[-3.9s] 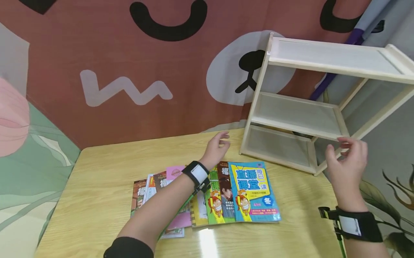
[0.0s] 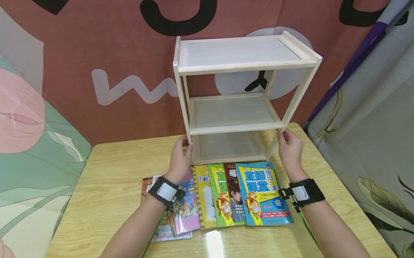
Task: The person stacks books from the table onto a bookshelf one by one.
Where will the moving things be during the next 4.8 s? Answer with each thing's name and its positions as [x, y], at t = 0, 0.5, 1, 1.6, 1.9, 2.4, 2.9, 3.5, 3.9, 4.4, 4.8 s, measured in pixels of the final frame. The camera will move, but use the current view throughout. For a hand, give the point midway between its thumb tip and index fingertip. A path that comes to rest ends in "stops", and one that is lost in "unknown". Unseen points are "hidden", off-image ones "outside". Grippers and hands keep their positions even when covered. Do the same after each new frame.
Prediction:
three-tier wooden shelf: [235, 110] [223, 111] [214, 111] [213, 111] [213, 111] [211, 112] stops
left hand: [193, 141] [182, 143] [175, 144] [173, 144] [173, 143] [171, 143] [169, 143] [170, 141] [170, 142] [172, 151] [189, 176]
right hand: [282, 129] [271, 129] [263, 130] [261, 130] [260, 130] [258, 129] [256, 129] [255, 128] [255, 129] [254, 135] [247, 164]

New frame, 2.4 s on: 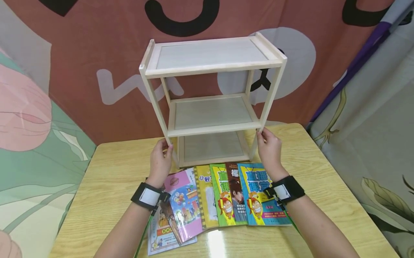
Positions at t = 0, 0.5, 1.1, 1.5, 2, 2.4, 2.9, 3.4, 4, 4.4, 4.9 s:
blue and yellow book: [264, 193] [264, 193] [264, 193] [264, 193] [264, 193] [264, 193] [264, 193] [263, 191] [265, 187] [260, 175] [233, 189]
left hand: [173, 143] [171, 142] [172, 141] [172, 142] [174, 150] [190, 175] [202, 190] [202, 186] [204, 186] [205, 183] [207, 179]
right hand: [259, 129] [257, 129] [256, 128] [256, 129] [255, 134] [248, 163] [248, 211] [250, 209] [260, 197] [263, 189] [239, 202]

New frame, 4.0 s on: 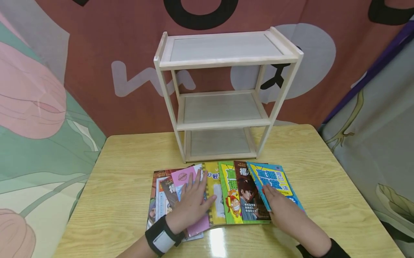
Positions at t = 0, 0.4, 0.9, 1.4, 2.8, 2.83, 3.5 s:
blue and yellow book: [276, 188] [271, 175] [244, 188] [239, 185] [227, 156] [227, 154] [237, 96]
left hand: [213, 183] [214, 180] [216, 176] [216, 181] [208, 157] [208, 156] [218, 106]
right hand: [270, 198] [273, 189] [249, 201] [254, 200] [251, 162] [251, 160] [265, 100]

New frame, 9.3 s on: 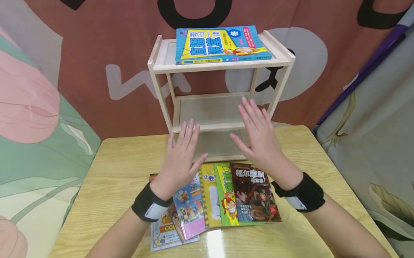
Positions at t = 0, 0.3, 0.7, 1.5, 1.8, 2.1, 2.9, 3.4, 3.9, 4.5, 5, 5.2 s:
dark brown illustrated book: [255, 192] [255, 192] [255, 192] [255, 192] [252, 193] [252, 188] [236, 190] [231, 194] [226, 191] [221, 183] [222, 181] [223, 172]
left hand: [205, 140] [209, 169] unknown
right hand: [237, 120] [233, 152] [237, 191] [241, 210] [244, 211] [253, 200] [245, 204] [238, 209] [238, 205] [234, 194] [242, 185] [243, 172]

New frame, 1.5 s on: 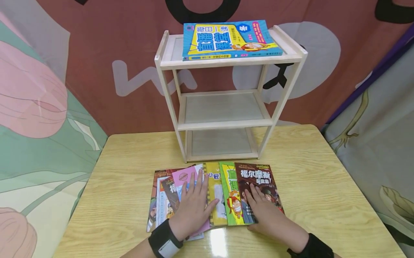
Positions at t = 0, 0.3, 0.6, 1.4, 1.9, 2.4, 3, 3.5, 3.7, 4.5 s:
dark brown illustrated book: [258, 192] [258, 193] [259, 188] [242, 190] [237, 194] [232, 191] [227, 183] [229, 180] [230, 171] [228, 122]
right hand: [247, 209] [249, 210] [259, 200] [251, 204] [244, 209] [244, 205] [239, 193] [248, 185] [250, 172] [245, 122]

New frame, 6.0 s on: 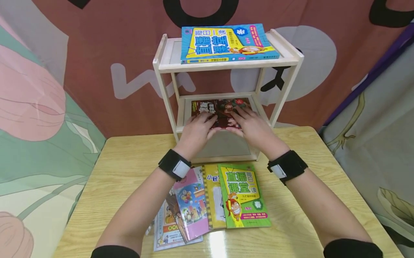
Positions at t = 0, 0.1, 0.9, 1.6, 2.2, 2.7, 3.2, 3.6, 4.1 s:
left hand: [221, 123] [220, 122] [220, 118] [220, 121] [214, 138] [208, 176] [206, 193] unknown

